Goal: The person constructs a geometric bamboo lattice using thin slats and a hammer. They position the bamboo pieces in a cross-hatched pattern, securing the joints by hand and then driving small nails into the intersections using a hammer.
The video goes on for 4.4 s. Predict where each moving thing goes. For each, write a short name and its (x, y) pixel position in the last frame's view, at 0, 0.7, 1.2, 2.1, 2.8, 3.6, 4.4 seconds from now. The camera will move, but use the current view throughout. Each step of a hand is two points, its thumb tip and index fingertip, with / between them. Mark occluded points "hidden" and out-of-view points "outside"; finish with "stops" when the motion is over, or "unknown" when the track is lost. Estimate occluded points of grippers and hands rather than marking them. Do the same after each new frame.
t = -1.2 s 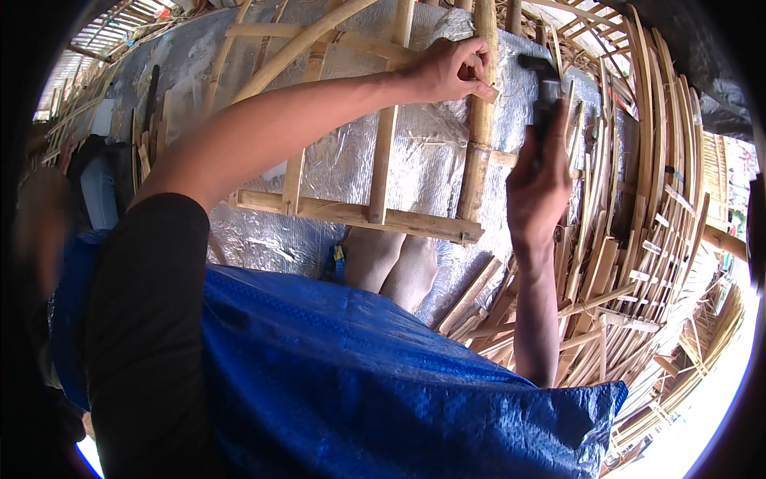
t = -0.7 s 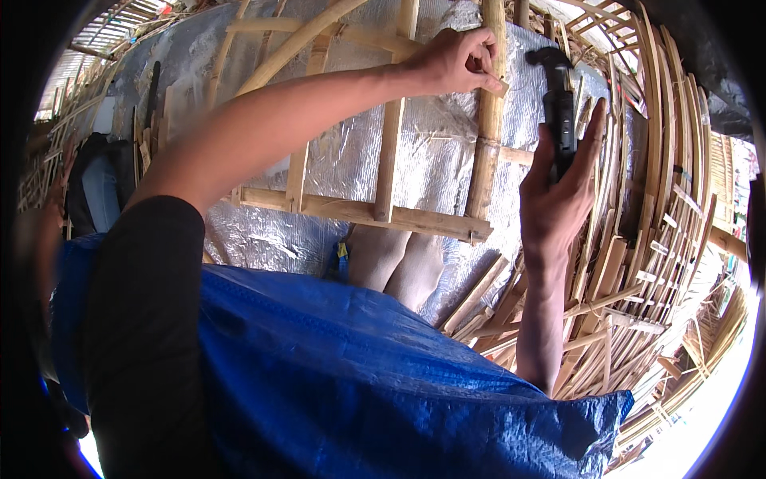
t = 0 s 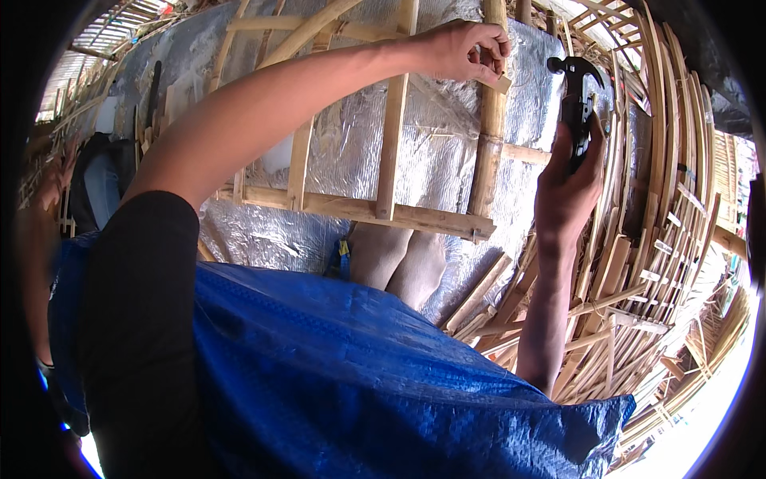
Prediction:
black claw hammer: (578, 108) (587, 97) (570, 101) (578, 102) (503, 142) (501, 146) (561, 123)
bamboo lattice frame: (369, 102) (370, 100) (370, 101) (376, 100) (367, 87) (367, 69) (368, 77)
left hand: (497, 79)/(500, 55) (491, 78)/(463, 58) (493, 79)/(458, 23) (502, 84)/(463, 18) (489, 82)/(448, 41) (471, 78)/(418, 44) (481, 77)/(432, 41)
right hand: (563, 130)/(588, 111) (563, 127)/(598, 91) (556, 123)/(588, 89) (539, 127)/(567, 101) (486, 143)/(506, 156) (482, 147)/(497, 158) (533, 135)/(537, 152)

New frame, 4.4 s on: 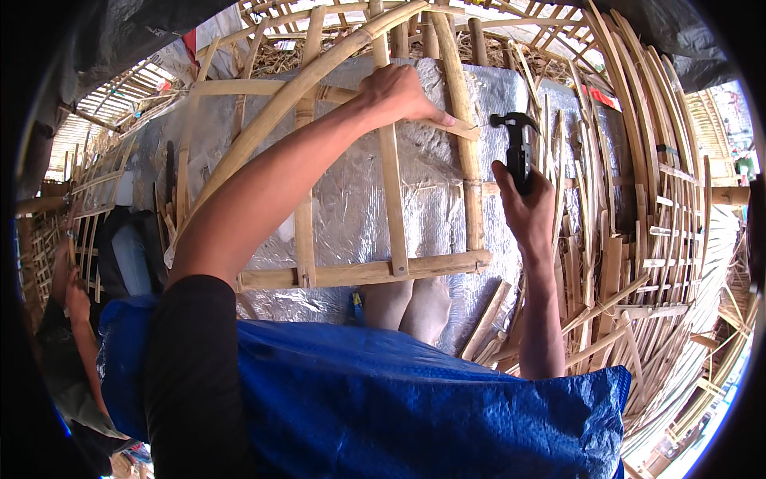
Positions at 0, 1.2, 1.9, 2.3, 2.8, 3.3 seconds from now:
right hand: (496, 169)/(504, 182) (535, 156)/(515, 190) (515, 151)/(497, 179) (519, 147)/(496, 176) (544, 147)/(520, 180) (499, 134)/(495, 161)

